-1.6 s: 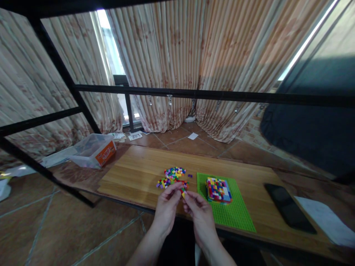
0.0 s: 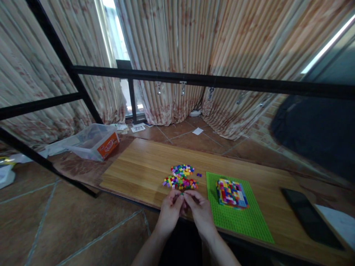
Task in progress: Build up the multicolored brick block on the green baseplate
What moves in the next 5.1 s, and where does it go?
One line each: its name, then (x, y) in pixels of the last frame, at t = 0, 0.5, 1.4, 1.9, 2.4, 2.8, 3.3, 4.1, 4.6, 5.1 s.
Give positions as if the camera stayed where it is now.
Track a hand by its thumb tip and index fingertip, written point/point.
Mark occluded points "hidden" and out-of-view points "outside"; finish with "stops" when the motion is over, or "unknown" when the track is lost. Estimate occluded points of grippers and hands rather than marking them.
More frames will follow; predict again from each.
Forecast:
left hand: (185, 195)/(184, 199) (184, 195)/(184, 202) (178, 192)/(180, 184) (177, 185)/(180, 184) (180, 188)/(180, 191) (181, 192)/(182, 194) (173, 191)/(174, 187) (173, 187)/(175, 190) (173, 185)/(176, 187) (178, 186)/(182, 184)
right hand: (185, 194)/(182, 195) (187, 197)/(185, 199) (185, 182)/(180, 179) (181, 188)/(178, 188) (181, 187)/(180, 192) (193, 189)/(189, 190) (179, 182)/(178, 181) (176, 190)/(172, 192) (187, 186)/(184, 186) (202, 177)/(197, 171)

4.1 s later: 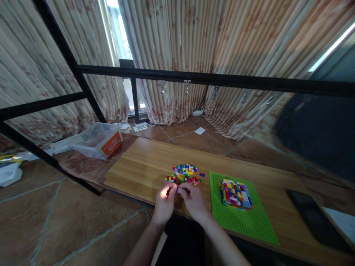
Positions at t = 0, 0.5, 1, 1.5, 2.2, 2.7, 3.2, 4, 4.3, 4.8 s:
left hand: (176, 186)/(179, 189) (177, 184)/(180, 187) (182, 185)/(185, 184) (177, 187)/(181, 183) (173, 183)/(174, 170) (175, 188)/(178, 174) (175, 190)/(179, 174) (176, 190)/(182, 175) stops
right hand: (179, 189)/(176, 191) (190, 186)/(187, 186) (205, 177)/(200, 171) (195, 179)/(189, 176) (185, 179)/(180, 176) (193, 180)/(189, 177) (189, 181)/(185, 176) (190, 181)/(185, 179) (192, 180)/(186, 178) (192, 179)/(189, 176)

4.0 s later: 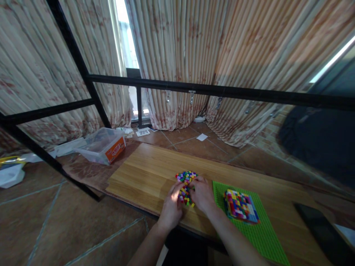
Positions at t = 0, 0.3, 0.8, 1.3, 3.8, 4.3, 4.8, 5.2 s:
small yellow brick: hidden hidden hidden (193, 198) hidden hidden outside outside
left hand: (179, 199)/(185, 184) (180, 201)/(186, 185) (185, 197)/(186, 187) (194, 199)/(194, 206) unknown
right hand: (192, 190)/(188, 188) (195, 189)/(189, 186) (195, 188)/(192, 185) (195, 197)/(191, 198) unknown

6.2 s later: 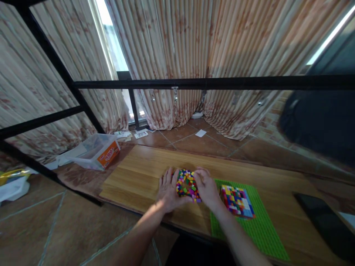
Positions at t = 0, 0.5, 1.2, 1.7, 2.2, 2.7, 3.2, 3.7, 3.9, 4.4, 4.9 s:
pile of loose multicolored bricks: (187, 185) (185, 189) (188, 193) stops
small yellow brick: (192, 174) (183, 171) (195, 171) (195, 178) (207, 197) (244, 214) (226, 182) (224, 185) stops
left hand: (191, 200)/(178, 171) (182, 185)/(177, 166) (180, 181)/(183, 166) (187, 176)/(190, 169) (183, 183)/(188, 174) (182, 185)/(187, 176) (181, 183)/(183, 177) (181, 184)/(183, 178) (181, 184)/(183, 178) stops
right hand: (194, 175)/(191, 175) (185, 171)/(182, 174) (197, 171)/(195, 175) (198, 179)/(194, 180) (210, 200)/(206, 198) (249, 218)/(242, 213) (230, 183)/(225, 184) (227, 184)/(223, 187) (227, 184)/(222, 187) (226, 184)/(221, 188) (216, 188)/(212, 183)

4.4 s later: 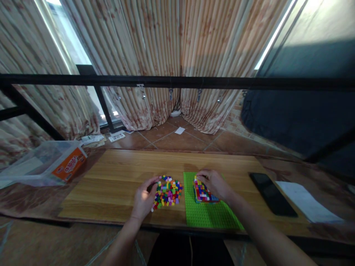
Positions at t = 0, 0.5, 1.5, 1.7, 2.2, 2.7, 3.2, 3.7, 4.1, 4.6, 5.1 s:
small white brick: hidden hidden (160, 184) (160, 184) (163, 182) (165, 180) (204, 175) (199, 175) stops
left hand: (157, 185)/(159, 179) (156, 185)/(157, 180) (157, 186)/(159, 180) (157, 186)/(159, 180) (159, 188)/(162, 185) (159, 188)/(161, 190) (158, 185)/(159, 187) (158, 185)/(158, 187) (158, 184)/(158, 187) (158, 185)/(159, 186) (157, 184)/(160, 182)
right hand: (198, 176)/(194, 181) (188, 182)/(185, 178) (162, 186)/(158, 185) (164, 186)/(160, 185) (164, 185)/(162, 182) (166, 186)/(162, 181) (205, 176)/(202, 171) (202, 177)/(196, 170) (201, 177)/(193, 170) (201, 177)/(193, 169) (172, 187)/(167, 180)

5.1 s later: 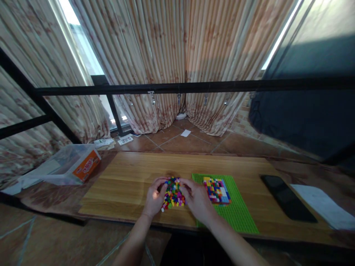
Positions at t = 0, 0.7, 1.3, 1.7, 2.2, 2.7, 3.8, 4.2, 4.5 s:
small dark brick: hidden (169, 181) (218, 178) (212, 178) (211, 178) (210, 178) (210, 179) (210, 179) hidden
small blue brick: hidden (166, 182) (166, 181) (166, 181) (167, 181) (166, 181) (168, 180) (170, 181) (187, 181)
right hand: (183, 187)/(177, 181) (171, 182)/(166, 183) (220, 178)/(215, 178) (214, 177)/(209, 179) (212, 176)/(210, 184) (211, 177)/(211, 184) (170, 183)/(166, 180) (172, 184)/(168, 182) (192, 182)/(188, 182)

